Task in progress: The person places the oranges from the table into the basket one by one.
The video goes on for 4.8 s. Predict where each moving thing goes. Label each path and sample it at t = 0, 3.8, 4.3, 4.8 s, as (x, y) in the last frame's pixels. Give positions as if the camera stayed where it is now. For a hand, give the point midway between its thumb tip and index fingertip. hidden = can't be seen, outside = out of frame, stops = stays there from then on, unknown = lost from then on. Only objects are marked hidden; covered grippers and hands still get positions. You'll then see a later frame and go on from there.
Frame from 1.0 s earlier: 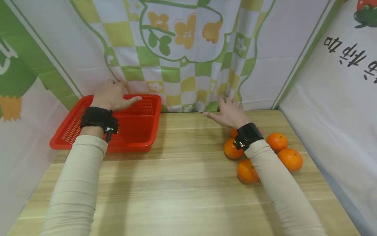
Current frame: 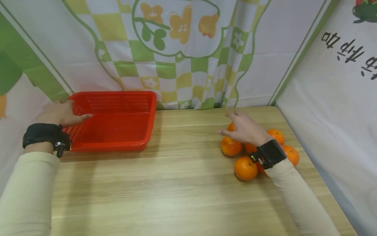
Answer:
red plastic basket: (105, 122) hidden (111, 124) (116, 125)

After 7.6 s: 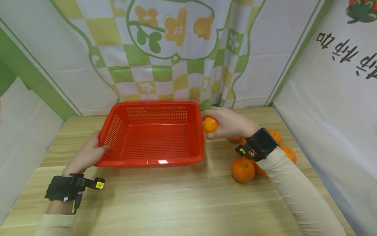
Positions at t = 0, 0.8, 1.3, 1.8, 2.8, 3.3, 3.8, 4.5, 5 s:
red plastic basket: (153, 134) (163, 137) (167, 139) (168, 139) (172, 139) (176, 139) stops
orange: (212, 125) (201, 124) (195, 121) (187, 120) (171, 119) (163, 122) (160, 126) (158, 131) (156, 132)
left hand: (105, 137) (114, 142) (118, 144) (121, 144) (126, 145) (129, 145) stops
right hand: (198, 130) (189, 130) (183, 128) (175, 127) (160, 126) (153, 129) (150, 132) (148, 136) (146, 137)

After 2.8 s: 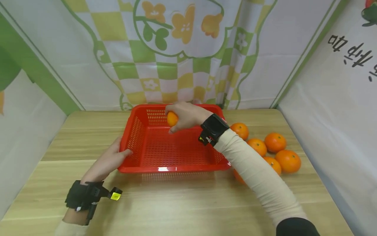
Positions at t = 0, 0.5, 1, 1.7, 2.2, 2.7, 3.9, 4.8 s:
orange: (175, 119) (167, 121) (164, 125) (161, 130) stops
right hand: (163, 125) (157, 128) (153, 131) (151, 134) (149, 135) (147, 136) (146, 135) (142, 128)

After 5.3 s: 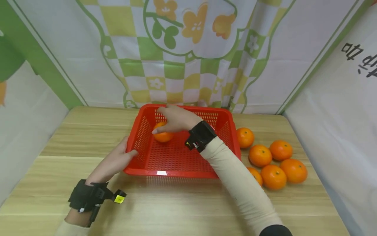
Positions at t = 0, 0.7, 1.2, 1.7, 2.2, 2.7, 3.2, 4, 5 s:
orange: (253, 178) (253, 178) (253, 178) (253, 178) (253, 178) (253, 178) (253, 178) (253, 178) (245, 179)
right hand: (151, 121) (157, 117) (167, 118) (192, 121) (212, 130) (224, 139) (232, 154) (236, 173) (230, 176)

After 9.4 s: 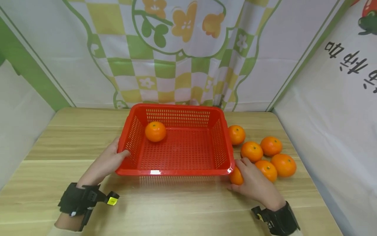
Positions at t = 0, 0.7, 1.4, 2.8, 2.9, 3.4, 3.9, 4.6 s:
orange: (239, 175) (241, 174) (248, 171) (249, 166) (249, 164) (248, 162) (247, 157) (242, 151)
right hand: (223, 174) (225, 172) (231, 168) (233, 164) (232, 163) (233, 160) (231, 155) (225, 149)

